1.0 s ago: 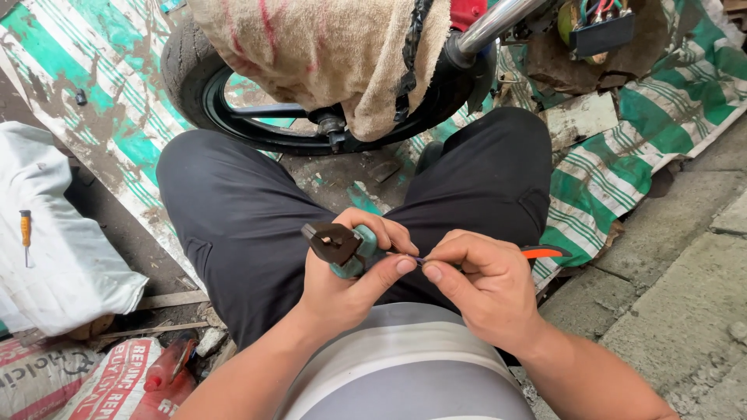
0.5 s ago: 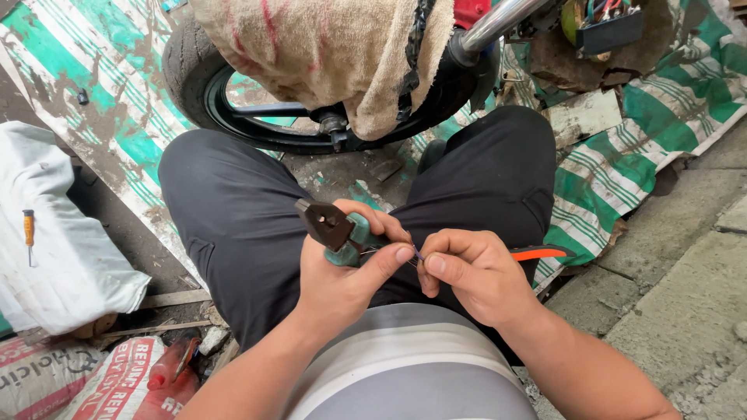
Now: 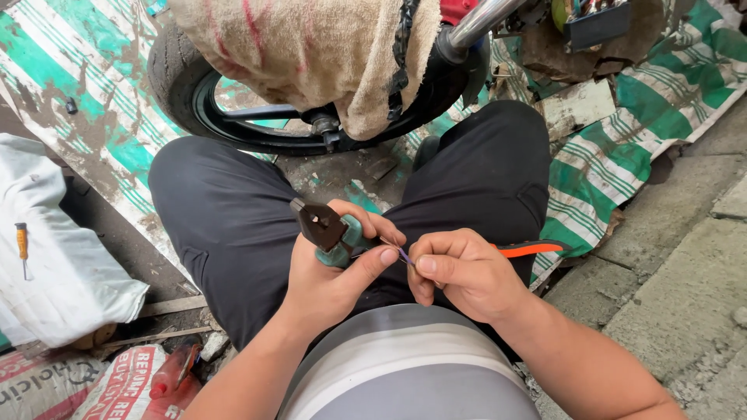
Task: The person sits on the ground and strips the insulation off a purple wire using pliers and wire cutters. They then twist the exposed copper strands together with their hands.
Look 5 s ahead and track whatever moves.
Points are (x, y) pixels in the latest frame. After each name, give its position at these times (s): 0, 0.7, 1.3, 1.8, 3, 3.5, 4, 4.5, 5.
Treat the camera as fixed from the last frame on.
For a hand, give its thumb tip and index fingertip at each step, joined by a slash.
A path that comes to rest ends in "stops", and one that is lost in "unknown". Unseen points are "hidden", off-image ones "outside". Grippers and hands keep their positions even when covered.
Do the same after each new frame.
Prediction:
green-handled pliers: (336, 239) (320, 241) (319, 232) (319, 241) (316, 242) (324, 248) (326, 240) (327, 228) (326, 225)
short purple wire: (404, 254) (407, 254) (406, 250) (407, 254) (408, 271) (406, 281) (406, 276) (406, 263) (402, 256)
left hand: (392, 259)/(370, 234) (384, 249)/(354, 238) (375, 238)/(347, 228) (380, 247)/(350, 236) (362, 263)/(349, 236) (368, 285)/(360, 251) (363, 272)/(360, 241) (364, 263)/(362, 231) (361, 258)/(358, 225)
right hand: (425, 263)/(424, 275) (448, 261)/(427, 270) (471, 257)/(431, 258) (450, 272)/(439, 258) (420, 283)/(413, 276) (419, 289)/(411, 279) (418, 282)/(412, 280) (421, 267)/(410, 272) (418, 260)/(408, 266)

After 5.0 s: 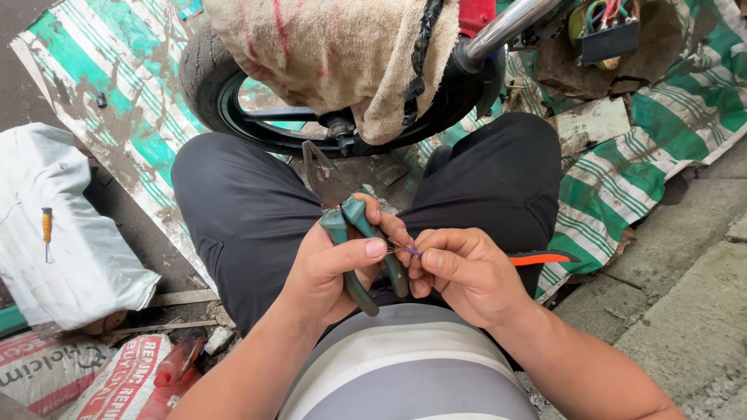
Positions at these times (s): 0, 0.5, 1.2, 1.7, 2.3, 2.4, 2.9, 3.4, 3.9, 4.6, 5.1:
green-handled pliers: (342, 217) (343, 219) (344, 223) (343, 222) (342, 215) (342, 215) (336, 217) (336, 215) (337, 215) (338, 217) (330, 228)
short purple wire: (414, 252) (412, 257) (415, 260) (416, 259) (414, 244) (414, 244) (408, 242) (406, 241) (402, 242) (418, 225) (424, 215)
left hand: (375, 251)/(373, 220) (372, 252)/(373, 222) (379, 250)/(374, 227) (377, 254)/(372, 230) (382, 243)/(372, 217) (382, 243)/(372, 217) (376, 247)/(366, 217) (369, 231)/(364, 216) (369, 230)/(364, 215) (368, 223)/(366, 217) (361, 241)/(356, 220)
right hand: (429, 258)/(418, 263) (425, 264)/(417, 270) (429, 266)/(419, 270) (428, 264)/(421, 268) (422, 240)/(416, 258) (421, 237)/(416, 257) (418, 237)/(413, 257) (415, 234)/(411, 256) (414, 238)/(411, 258) (424, 220)/(418, 240) (432, 217)/(422, 240)

